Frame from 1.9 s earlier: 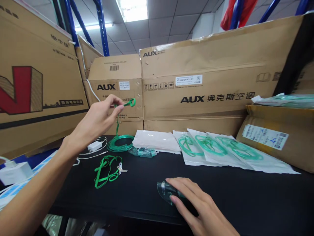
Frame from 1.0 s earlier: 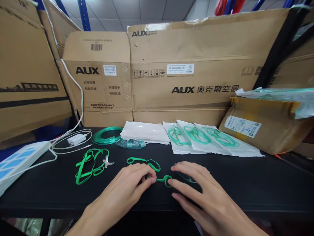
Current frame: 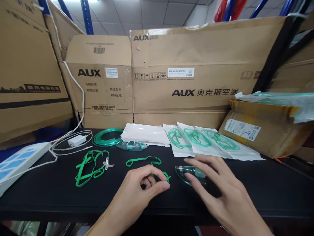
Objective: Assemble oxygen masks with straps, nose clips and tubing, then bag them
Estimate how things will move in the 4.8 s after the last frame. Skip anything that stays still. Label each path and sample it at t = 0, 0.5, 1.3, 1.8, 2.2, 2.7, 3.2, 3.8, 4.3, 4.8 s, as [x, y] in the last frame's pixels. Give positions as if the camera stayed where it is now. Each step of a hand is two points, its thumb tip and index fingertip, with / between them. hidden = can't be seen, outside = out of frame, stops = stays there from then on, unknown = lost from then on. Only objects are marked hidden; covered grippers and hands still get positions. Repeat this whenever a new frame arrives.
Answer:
green elastic strap: [151, 165] [151, 165] [150, 165] [151, 165] [151, 164] [155, 175] [155, 193] [159, 190] [161, 185] [163, 184]
clear green oxygen mask: [190, 173] [175, 175] [173, 177] [172, 179] [169, 177] [171, 180] [167, 183] [164, 186] [167, 185] [167, 185]
left hand: [168, 182]/[165, 185] [166, 184]/[167, 185] [167, 187]/[168, 189] [171, 193]/[174, 191] [167, 190]/[170, 191] [162, 187]/[166, 179] [172, 191]/[172, 179] [166, 189]/[165, 188] [161, 188]/[164, 187] [160, 187]/[161, 186]
right hand: [187, 176]/[181, 165] [177, 172]/[177, 167] [176, 176]/[177, 171] [173, 181]/[175, 175] [177, 187]/[168, 182] [178, 181]/[173, 186] [177, 183]/[172, 188] [176, 186]/[173, 192] [183, 180]/[179, 180] [193, 175]/[192, 178]

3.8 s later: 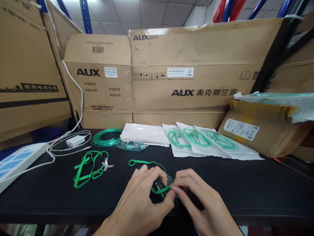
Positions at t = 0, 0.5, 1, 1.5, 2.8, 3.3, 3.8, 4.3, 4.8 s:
green elastic strap: [159, 190] [161, 186] [163, 184] [156, 179] [152, 185] [151, 185] [156, 185] stops
clear green oxygen mask: [164, 186] [168, 186] [167, 185] [167, 181] [162, 180] [160, 180] [162, 176] [165, 176] [163, 178]
left hand: [167, 189]/[165, 188] [161, 189]/[164, 187] [160, 188]/[161, 186] [163, 184]/[167, 184] [141, 177]/[142, 182] [148, 168]/[148, 176] [149, 169]/[151, 172] [151, 170]/[151, 180] [149, 168]/[150, 178]
right hand: [176, 186]/[174, 192] [183, 180]/[180, 180] [194, 175]/[192, 178] [173, 215]/[169, 205] [156, 172]/[157, 176] [153, 175]/[156, 178] [164, 178]/[161, 167] [168, 175]/[166, 167] [168, 176]/[163, 168]

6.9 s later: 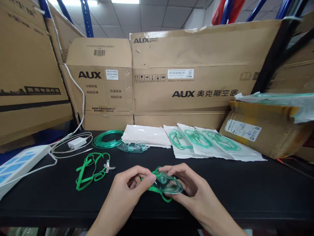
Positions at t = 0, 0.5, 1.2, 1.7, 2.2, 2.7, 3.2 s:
green elastic strap: [156, 189] [157, 190] [154, 187] [155, 187] [164, 178] [155, 175] [161, 178]
clear green oxygen mask: [168, 183] [164, 185] [162, 180] [163, 184] [157, 185] [160, 184] [171, 170]
left hand: [152, 174]/[150, 181] [155, 179]/[155, 188] [160, 186]/[166, 184] [163, 189]/[165, 184] [157, 186]/[156, 182] [156, 171]/[156, 181] [157, 179]/[163, 187]
right hand: [163, 189]/[168, 178] [166, 181]/[160, 179] [167, 180]/[166, 185] [167, 181]/[166, 186] [206, 159]/[205, 161] [170, 180]/[170, 179] [175, 173]/[172, 162]

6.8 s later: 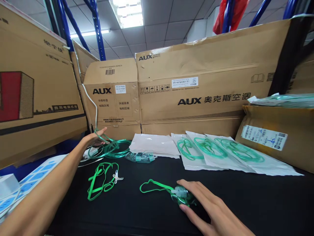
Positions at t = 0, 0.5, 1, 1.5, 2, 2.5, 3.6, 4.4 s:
green elastic strap: [156, 186] [156, 186] [156, 187] [156, 187] [188, 177] [195, 173] stops
clear green oxygen mask: [182, 196] [183, 195] [183, 196] [184, 196] [213, 177] [208, 177] [228, 184] [228, 184]
coiled green tubing: [112, 146] [112, 145] [111, 147] [110, 132] [162, 175] [173, 203] [162, 209] [165, 203]
left hand: [114, 135]/[112, 136] [111, 136]/[112, 137] [110, 142]/[109, 140] [113, 120]/[111, 119] [158, 146]/[152, 153] [141, 178]/[152, 179] [133, 189]/[141, 199] [139, 195]/[145, 201]
right hand: [185, 207]/[176, 189] [182, 207]/[176, 182] [184, 208]/[177, 182] [184, 207]/[177, 181] [207, 180]/[201, 165] [204, 172]/[195, 170] [177, 177]/[173, 177] [167, 182]/[169, 184]

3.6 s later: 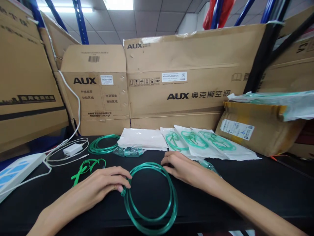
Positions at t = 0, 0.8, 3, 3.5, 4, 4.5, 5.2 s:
green elastic strap: [181, 162] [181, 162] [181, 162] [181, 162] [216, 168] [200, 177] [198, 179]
clear green oxygen mask: [209, 167] [209, 167] [209, 167] [209, 167] [245, 159] [177, 192] [175, 197]
coiled green tubing: [150, 197] [153, 192] [146, 191] [148, 191] [149, 190] [144, 190] [143, 189]
left hand: [121, 182]/[130, 191] [128, 188]/[134, 192] [152, 202]/[154, 202] [151, 199]/[158, 197] [151, 196]/[158, 196] [148, 194]/[156, 194] [152, 193]/[157, 194]
right hand: [165, 167]/[161, 168] [155, 173]/[158, 174] unknown

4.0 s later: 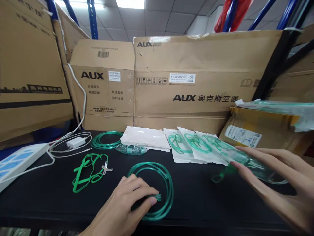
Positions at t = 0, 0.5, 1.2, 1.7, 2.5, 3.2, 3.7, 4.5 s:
green elastic strap: [223, 174] [205, 182] [202, 184] [198, 181] [192, 177] [197, 185] stops
clear green oxygen mask: [255, 168] [180, 195] [178, 200] [176, 196] [172, 197] [175, 200] [176, 201] [174, 200]
coiled green tubing: [150, 190] [146, 190] [145, 189] [147, 193] [144, 191] stops
left hand: [152, 197]/[159, 197] [150, 195]/[157, 195] [154, 194]/[159, 196] [147, 190]/[156, 197] [154, 195]/[157, 204] [152, 195]/[160, 197] [153, 196]/[159, 197] [150, 196]/[157, 200]
right hand: [233, 164]/[231, 148] [171, 200]/[164, 181] [165, 212]/[165, 191] [163, 206]/[162, 189] [167, 208]/[162, 187] [163, 209]/[162, 192] [164, 211]/[165, 194] [163, 211]/[161, 193]

